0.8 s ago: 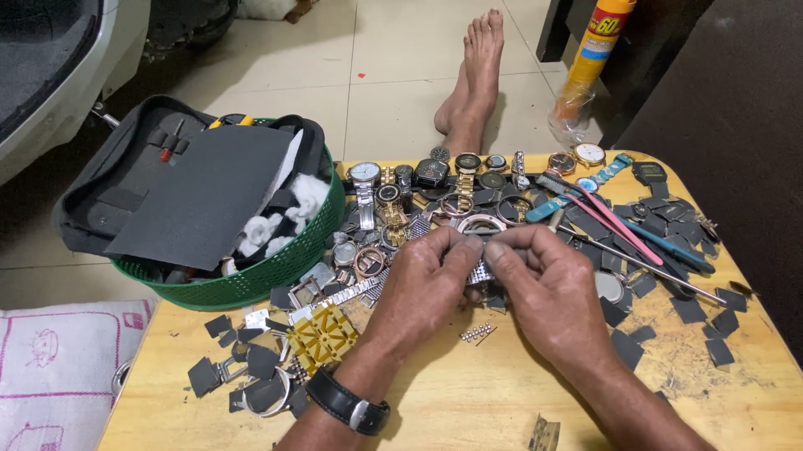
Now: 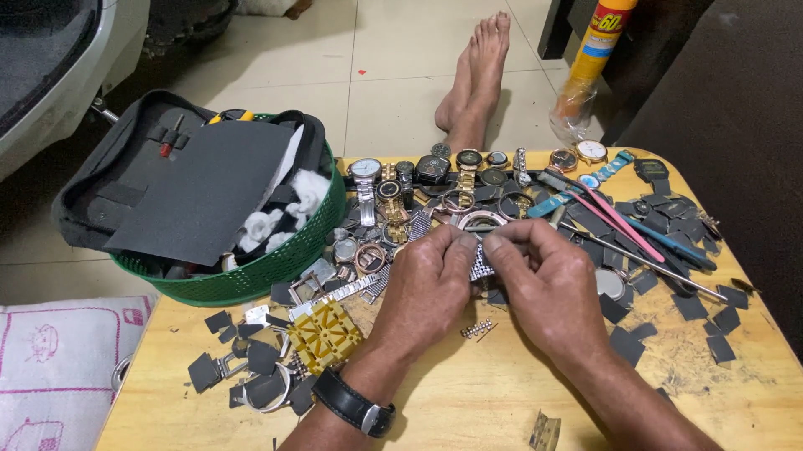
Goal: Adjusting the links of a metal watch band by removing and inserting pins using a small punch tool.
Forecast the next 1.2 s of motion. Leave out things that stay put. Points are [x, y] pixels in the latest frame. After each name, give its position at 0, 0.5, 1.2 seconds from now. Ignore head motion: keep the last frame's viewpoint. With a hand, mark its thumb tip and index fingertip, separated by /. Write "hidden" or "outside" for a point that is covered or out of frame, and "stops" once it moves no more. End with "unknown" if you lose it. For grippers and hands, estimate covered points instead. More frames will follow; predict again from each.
right hand: [496, 245]/[495, 238] [499, 258]/[500, 236] [510, 240]/[513, 227]

